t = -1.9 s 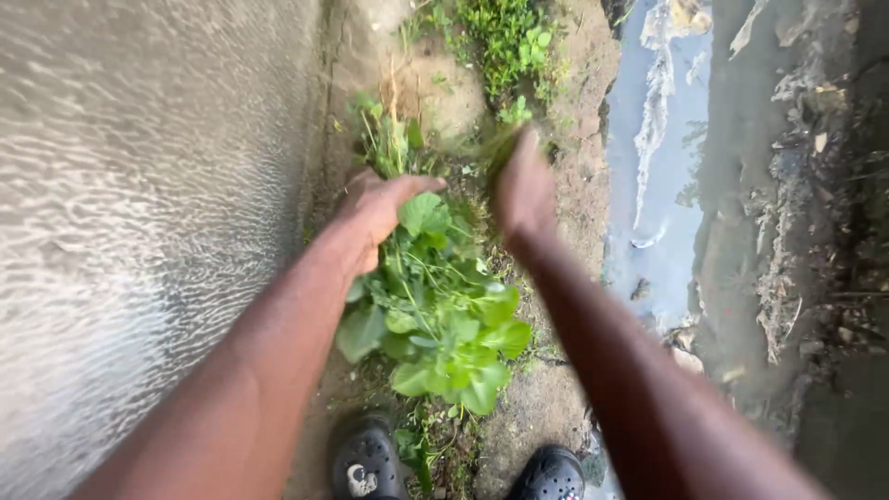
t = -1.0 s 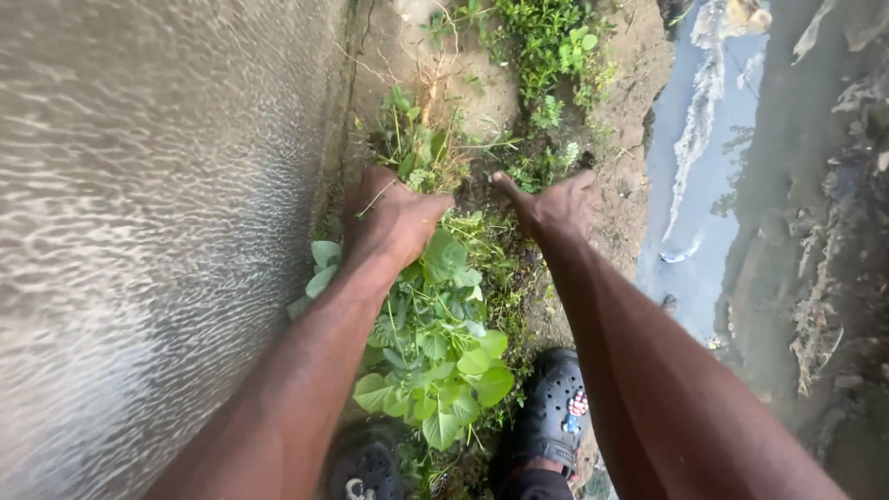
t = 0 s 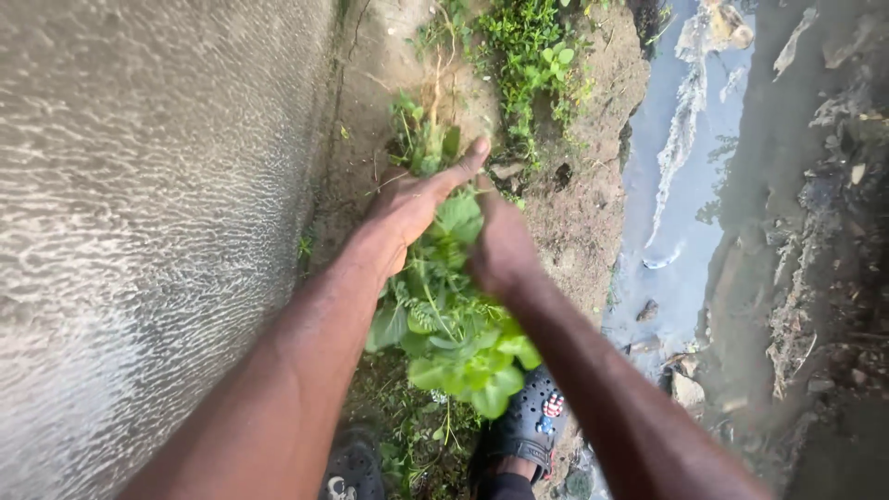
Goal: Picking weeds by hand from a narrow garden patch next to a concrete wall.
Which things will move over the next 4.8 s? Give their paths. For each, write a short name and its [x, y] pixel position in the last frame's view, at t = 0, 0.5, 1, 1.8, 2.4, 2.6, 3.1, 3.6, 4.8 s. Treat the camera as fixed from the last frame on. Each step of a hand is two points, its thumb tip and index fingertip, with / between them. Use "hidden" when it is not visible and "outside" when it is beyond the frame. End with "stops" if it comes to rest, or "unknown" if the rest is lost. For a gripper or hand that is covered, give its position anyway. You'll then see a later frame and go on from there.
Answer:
bunch of leafy weeds with roots: [444, 261] [390, 310] [387, 302] [388, 314] [421, 327] [415, 328] [395, 328] [399, 342] [394, 355]
left hand: [481, 171]/[431, 184] [403, 238]/[385, 253] [415, 235]/[393, 252] [412, 262]/[386, 274] [450, 245]/[412, 270] [451, 263]/[419, 283] [417, 286]/[394, 277] [429, 283]/[390, 263] [422, 298]/[386, 288]
right hand: [464, 200]/[467, 193] [486, 232]/[493, 212] [507, 215]/[498, 225] [502, 255]/[495, 257] [445, 266]/[450, 255] [451, 289]/[447, 270] [498, 279]/[508, 273] [500, 280]/[497, 285] [463, 352]/[512, 374]

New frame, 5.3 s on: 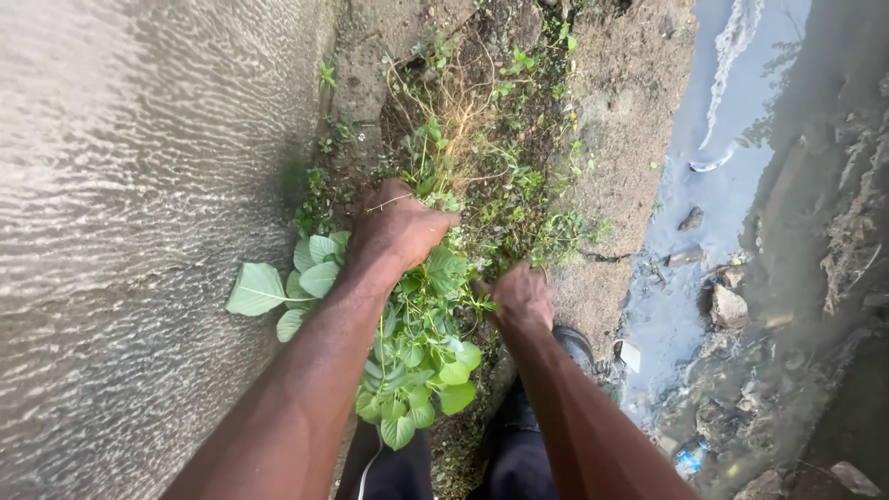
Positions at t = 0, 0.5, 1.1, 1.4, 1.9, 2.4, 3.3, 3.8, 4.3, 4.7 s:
bunch of leafy weeds with roots: [417, 285] [418, 283] [428, 277] [422, 293] [375, 297] [394, 295] [417, 309] [429, 299] [430, 295] [374, 372]
thin green weed sprig: [486, 294] [503, 242] [560, 137] [465, 218] hidden hidden hidden hidden hidden hidden
small green weed tuft: hidden hidden hidden hidden hidden [548, 237] [548, 237] [520, 219] [538, 178] [433, 377]
left hand: [455, 221]/[403, 196] [455, 219]/[404, 199] [467, 180]/[422, 192] [451, 210]/[413, 216] [419, 231]/[385, 229] [436, 227]/[389, 215] [458, 244]/[415, 241] [477, 226]/[421, 213] [454, 232]/[428, 231] [416, 310]/[370, 313]
right hand: [481, 277]/[504, 294] [508, 235]/[504, 246] [540, 124]/[528, 152] [464, 249]/[452, 227] [565, 251]/[566, 244] [571, 258]/[591, 230] [541, 216]/[527, 232] [515, 229]/[518, 251] [534, 158]/[502, 181] [409, 309]/[434, 279]

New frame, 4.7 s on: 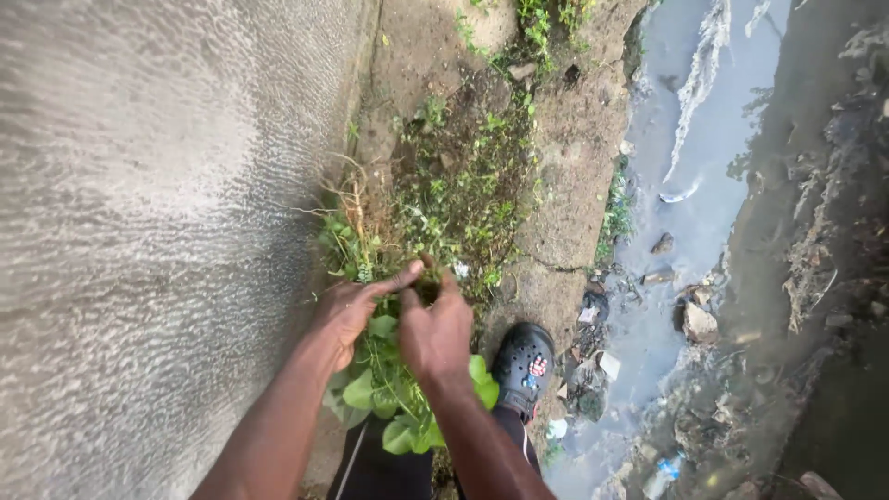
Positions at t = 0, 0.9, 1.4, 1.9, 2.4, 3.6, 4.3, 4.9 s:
bunch of leafy weeds with roots: [382, 331] [399, 340] [404, 337] [365, 354] [394, 341] [388, 339] [398, 287] [408, 277]
broad-leaved weed sprig: hidden hidden hidden [445, 291] [445, 291] [491, 230] [475, 181] [527, 117]
left hand: [417, 277]/[378, 287] [415, 286]/[393, 303] [418, 280]/[388, 291] [373, 313]/[346, 301] [401, 303]/[373, 290] [397, 301]/[370, 298] [401, 242]/[393, 250] [404, 227]/[386, 231]
right hand: [412, 277]/[431, 257] [511, 227]/[522, 251] [443, 253]/[444, 265] [458, 298]/[470, 301] [490, 255]/[496, 271] [484, 228]/[497, 221] [474, 194]/[487, 181] [531, 116]/[534, 124]

